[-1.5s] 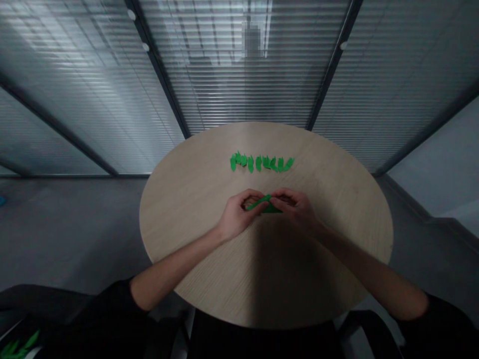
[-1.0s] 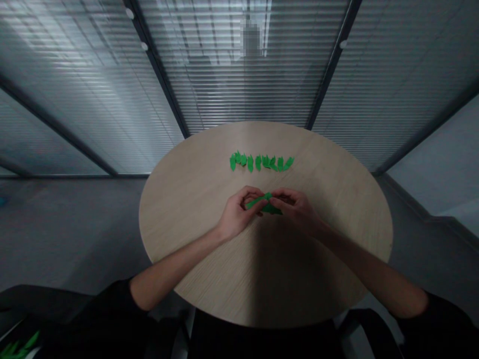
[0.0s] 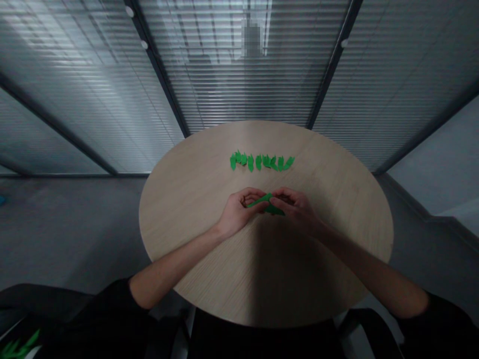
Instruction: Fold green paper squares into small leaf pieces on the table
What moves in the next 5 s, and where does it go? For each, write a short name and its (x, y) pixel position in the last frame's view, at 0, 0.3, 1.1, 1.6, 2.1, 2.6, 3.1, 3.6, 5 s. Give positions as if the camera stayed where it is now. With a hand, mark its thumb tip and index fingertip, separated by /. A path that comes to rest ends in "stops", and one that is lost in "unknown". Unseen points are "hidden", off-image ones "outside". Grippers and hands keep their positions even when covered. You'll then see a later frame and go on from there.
left hand: (271, 204)/(265, 198) (272, 204)/(267, 201) (271, 206)/(268, 207) (271, 204)/(269, 207) (273, 207)/(270, 208) (273, 202)/(263, 214) (270, 202)/(264, 208) (272, 201)/(264, 210) (256, 191)/(254, 199)
right hand: (269, 200)/(269, 201) (269, 200)/(270, 201) (269, 200)/(271, 200) (270, 200)/(272, 201) (271, 198)/(272, 202) (272, 197)/(275, 202) (270, 197)/(273, 201) (268, 198)/(269, 203) (266, 202)/(271, 214)

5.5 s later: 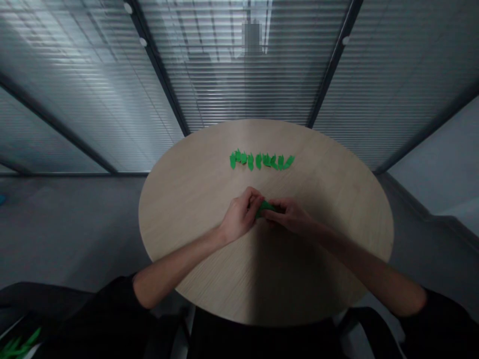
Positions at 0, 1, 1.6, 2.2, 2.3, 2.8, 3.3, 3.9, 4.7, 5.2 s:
green folded paper: (265, 206) (266, 206) (268, 195) (266, 195) (267, 194) (268, 195) stops
left hand: (263, 197)/(260, 205) (262, 196)/(259, 203) (259, 193)/(260, 194) (257, 203)/(258, 192) (258, 204)/(264, 195) (262, 198)/(262, 201) (265, 203)/(263, 198) (261, 201)/(262, 200) (264, 203)/(265, 201) (266, 205)/(266, 198)
right hand: (259, 213)/(265, 220) (260, 214)/(266, 222) (268, 197)/(268, 202) (270, 193)/(270, 207) (271, 191)/(271, 206) (265, 204)/(266, 193) (273, 198)/(273, 194) (271, 200)/(272, 196) stops

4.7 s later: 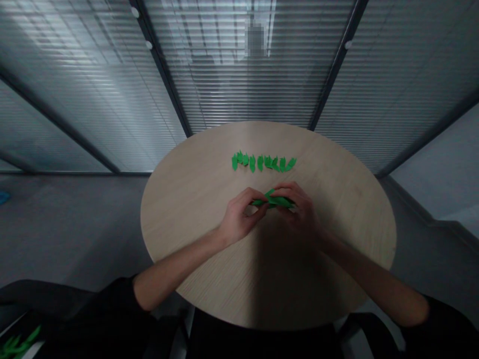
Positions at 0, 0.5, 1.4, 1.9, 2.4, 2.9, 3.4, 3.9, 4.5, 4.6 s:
left hand: (266, 206)/(266, 204) (268, 207)/(268, 201) (269, 205)/(265, 202) (270, 205)/(265, 200) (268, 205)/(264, 203) (272, 204)/(264, 200) (274, 206)/(273, 195) (274, 205)/(275, 197) (270, 200)/(262, 199) (270, 200)/(263, 198)
right hand: (275, 203)/(270, 198) (275, 203)/(270, 200) (273, 203)/(271, 201) (275, 201)/(273, 201) (276, 199)/(279, 201) stops

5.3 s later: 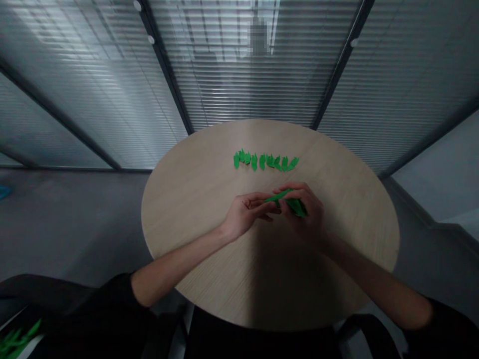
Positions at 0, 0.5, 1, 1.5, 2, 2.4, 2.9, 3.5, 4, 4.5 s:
green folded paper: (284, 199) (288, 201) (289, 203) stops

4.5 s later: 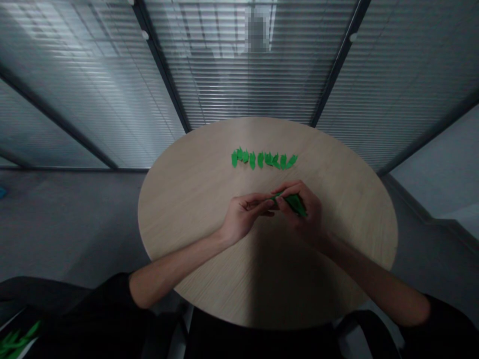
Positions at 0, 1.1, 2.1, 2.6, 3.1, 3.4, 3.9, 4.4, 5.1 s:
green folded paper: (290, 201) (286, 199) (280, 199) (280, 199) (279, 199) (279, 198) (279, 196) (278, 197) (275, 198)
right hand: (279, 199)/(282, 200) (278, 198)/(280, 195) (275, 201)/(278, 201) (277, 198)/(279, 199) (276, 199)/(280, 196) (274, 198)/(278, 189) (273, 200)/(279, 187) (274, 200)/(276, 190) (274, 202)/(273, 191)

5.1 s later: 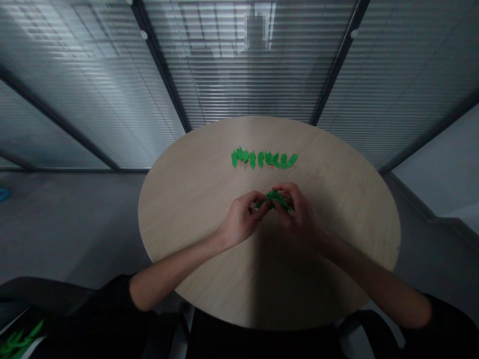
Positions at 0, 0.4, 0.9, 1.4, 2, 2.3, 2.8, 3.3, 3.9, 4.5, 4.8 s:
right hand: (274, 202)/(274, 192) (274, 201)/(274, 192) (273, 201)/(274, 193) (274, 203)/(272, 193) (274, 205)/(272, 194) (275, 202)/(276, 191) (279, 198)/(281, 186) (282, 196)/(284, 183) (282, 195)/(284, 183) (274, 203)/(276, 188) (273, 204)/(274, 191)

